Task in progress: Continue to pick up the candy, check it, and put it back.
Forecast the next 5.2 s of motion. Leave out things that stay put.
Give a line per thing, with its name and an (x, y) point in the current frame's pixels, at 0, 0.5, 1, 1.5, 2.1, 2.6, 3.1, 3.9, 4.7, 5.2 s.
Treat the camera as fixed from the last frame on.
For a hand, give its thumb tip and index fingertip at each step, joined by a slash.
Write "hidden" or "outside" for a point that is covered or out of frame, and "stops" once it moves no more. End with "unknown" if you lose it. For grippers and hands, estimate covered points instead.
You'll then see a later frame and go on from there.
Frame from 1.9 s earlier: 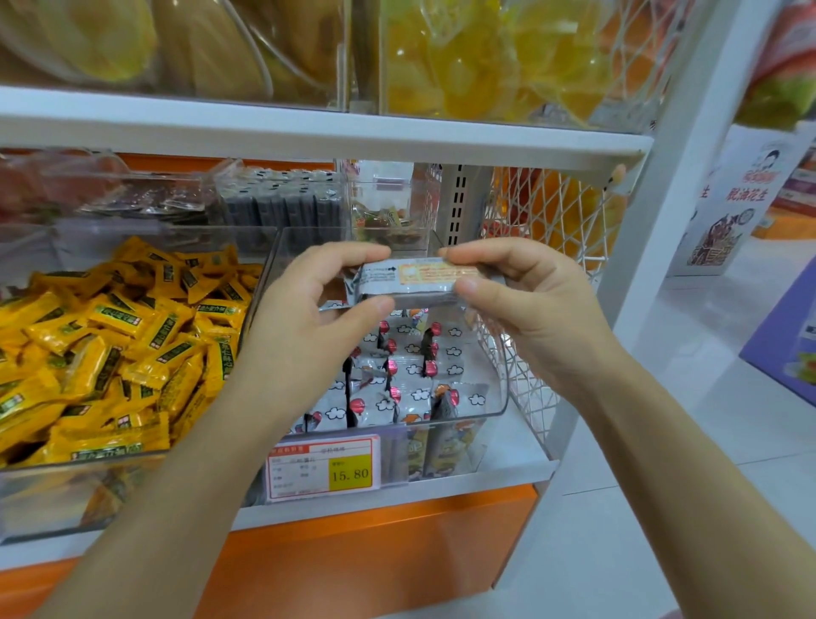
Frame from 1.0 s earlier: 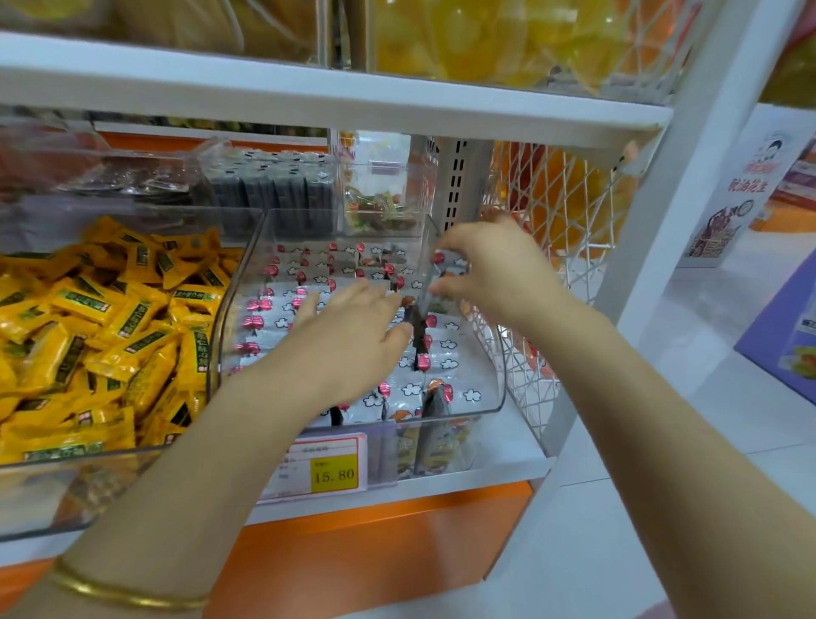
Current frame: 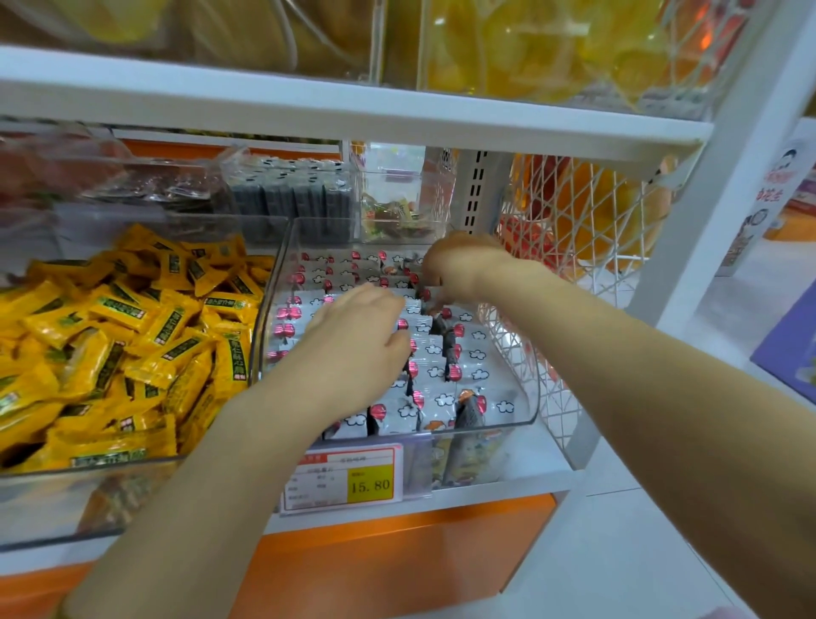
white cartoon-print candy bar: hidden (456, 249) (458, 271) (443, 270) (457, 270) (467, 275) (458, 269) (460, 308) (453, 296) (502, 250)
left hand: (403, 321)/(395, 329) (403, 278)/(393, 238) (380, 247)/(394, 271) (351, 251)/(369, 295) (404, 283)/(413, 300) (412, 308)/(412, 313) (414, 275)/(414, 286) (436, 296)/(435, 284) (431, 279)/(434, 270) (421, 309)/(412, 277)
right hand: (431, 295)/(431, 280) (514, 221)/(521, 232) (527, 284)/(518, 287) (517, 281)/(507, 279) (524, 278)/(526, 278) (520, 270)/(523, 266) (505, 296)/(530, 271) (497, 264)/(502, 293) (504, 262)/(491, 275) (501, 242)/(515, 221)

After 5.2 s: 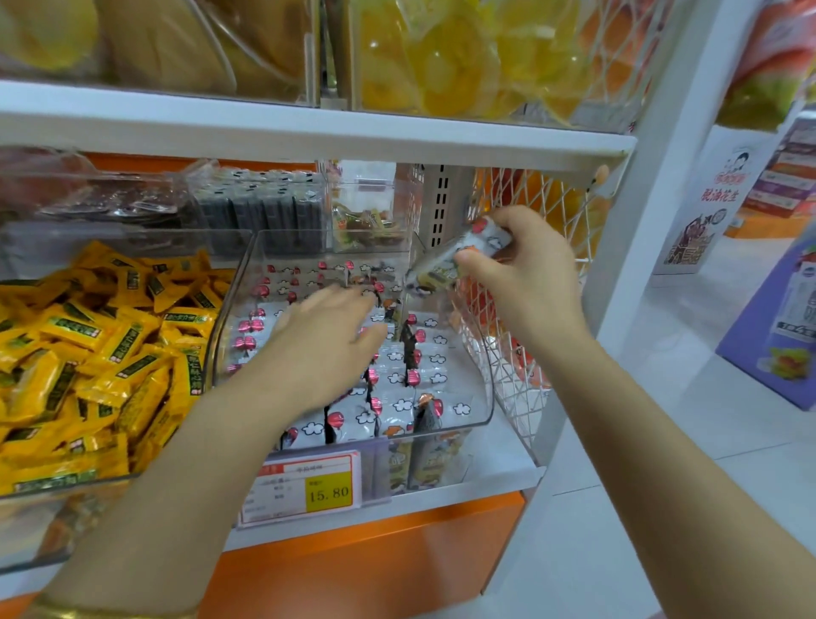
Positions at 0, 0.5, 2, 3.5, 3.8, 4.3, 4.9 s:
white cartoon-print candy bar: hidden hidden (400, 288) (400, 297) (404, 306) (398, 311) (490, 253)
left hand: (382, 316)/(374, 285) (384, 330)/(376, 316) (318, 286)/(343, 292) (354, 296)/(355, 244) (373, 323)/(375, 276) (370, 281)/(362, 302) (379, 268)/(380, 249)
right hand: (455, 249)/(468, 228) (411, 295)/(393, 297) (457, 272)/(465, 279) (433, 289)/(433, 269) (435, 284)/(432, 280) (430, 281)/(427, 288) (495, 240)/(507, 240)

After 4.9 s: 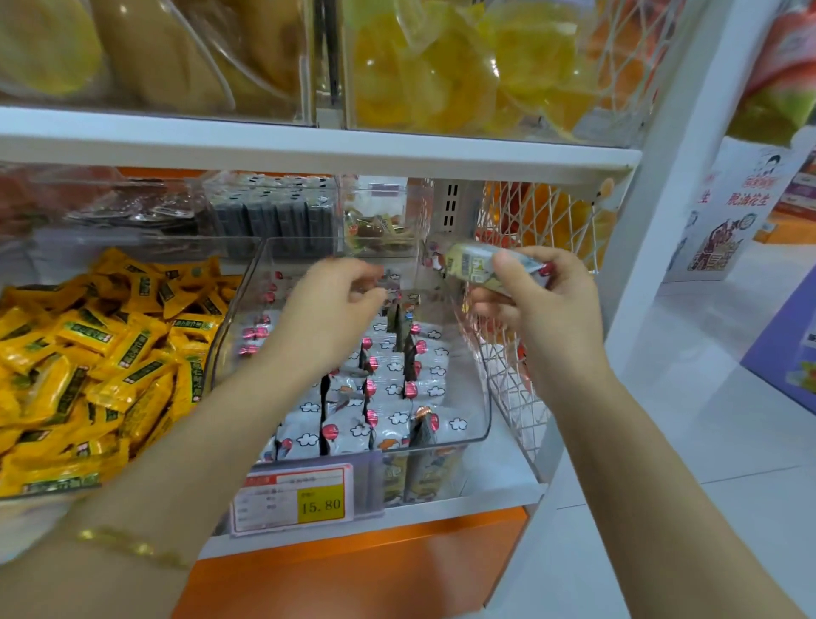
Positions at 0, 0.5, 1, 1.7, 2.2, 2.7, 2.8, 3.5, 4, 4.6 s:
white cartoon-print candy bar: (491, 267) (493, 269) (486, 267) (426, 265) hidden hidden hidden hidden hidden hidden
white cartoon-print candy bar: hidden hidden hidden hidden hidden hidden hidden hidden (392, 261) (374, 295)
left hand: (379, 279)/(383, 259) (411, 291)/(404, 285) (434, 314)/(430, 312) (413, 347)/(401, 329) (400, 323)/(394, 302) (351, 301)/(361, 281) (347, 305)/(359, 284) (338, 293)/(351, 275) (320, 284)/(337, 260) (304, 281)/(324, 288)
right hand: (495, 253)/(508, 254) (509, 255)/(505, 265) (498, 252)/(503, 258) (415, 256)/(425, 248) (396, 298)/(396, 301) (384, 296)/(410, 298) (383, 292)/(406, 301) (400, 277)/(393, 276) (414, 222)/(415, 220) (431, 294)/(427, 292)

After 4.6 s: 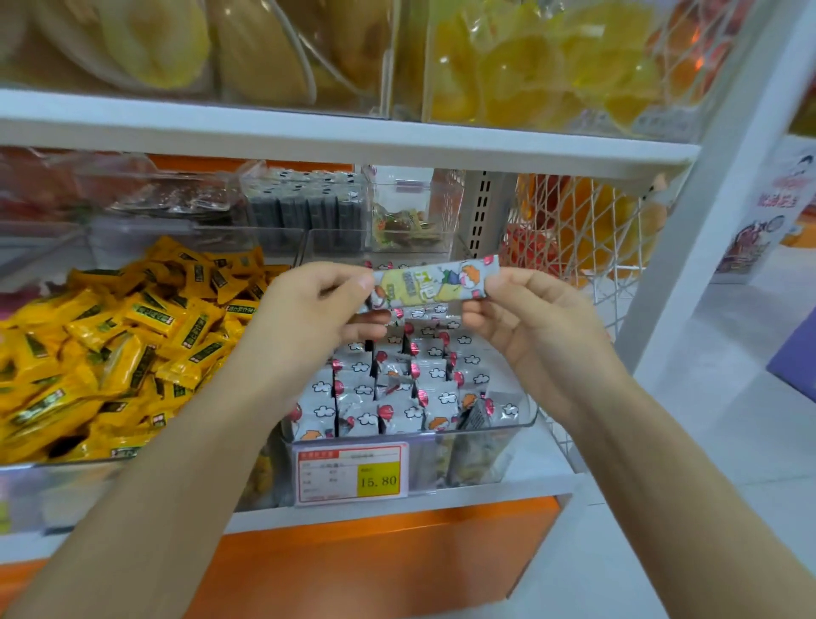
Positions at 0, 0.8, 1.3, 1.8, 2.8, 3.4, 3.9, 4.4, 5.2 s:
white cartoon-print candy bar: (428, 283) (434, 277) (436, 286) (451, 306) (447, 285) (446, 254) hidden hidden hidden
left hand: (362, 268)/(380, 276) (379, 295)/(383, 293) (389, 270)/(399, 269) (419, 300)/(424, 277) (415, 268)/(433, 272) (430, 322)/(407, 317) (430, 322)/(405, 313) (424, 311)/(402, 304) (397, 281)/(386, 248)
right hand: (483, 283)/(480, 281) (505, 277)/(501, 281) (486, 275)/(491, 283) (486, 277)/(490, 283) (477, 296)/(487, 260) (443, 240)/(452, 237) (436, 267)/(424, 277) (423, 265)/(425, 262) (502, 227)/(499, 237)

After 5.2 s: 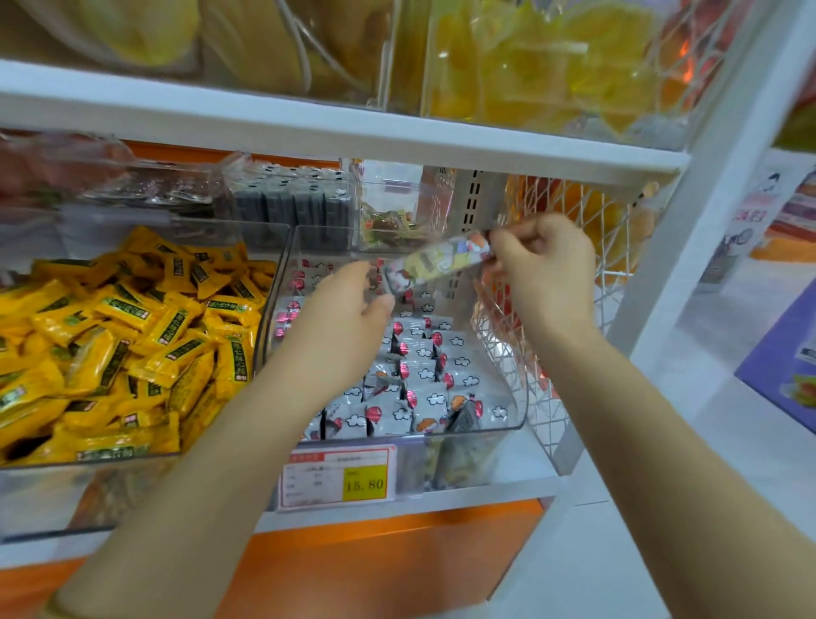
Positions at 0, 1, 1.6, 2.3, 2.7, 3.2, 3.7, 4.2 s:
white cartoon-print candy bar: (437, 260) (447, 281) (440, 281) (454, 293) (451, 312) (445, 308) (456, 287) (462, 297)
left hand: (388, 280)/(377, 246) (372, 262)/(383, 267) (369, 267)/(375, 263) (403, 287)/(416, 254) (425, 290)/(416, 288) (414, 275)/(403, 296) (416, 313)/(433, 217) (403, 276)/(418, 265)
right hand: (494, 229)/(492, 239) (516, 265)/(513, 284) (513, 273)/(514, 268) (488, 289)/(494, 260) (492, 280)/(493, 291) (484, 280)/(483, 284) (488, 318)/(511, 235) (489, 321)/(491, 261)

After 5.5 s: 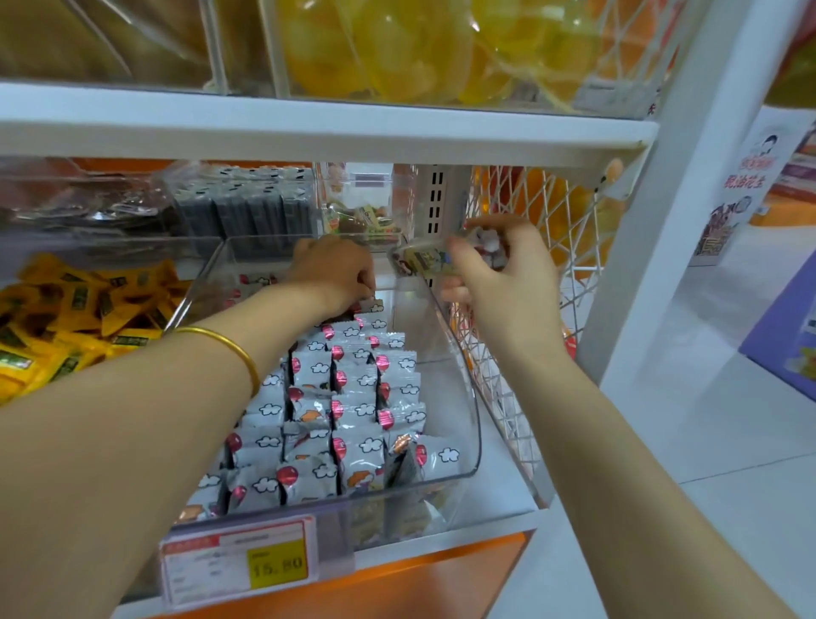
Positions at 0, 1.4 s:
left hand: (371, 285)/(374, 290) (325, 340)/(318, 342)
right hand: (450, 236)/(462, 225) (335, 218)/(363, 228)

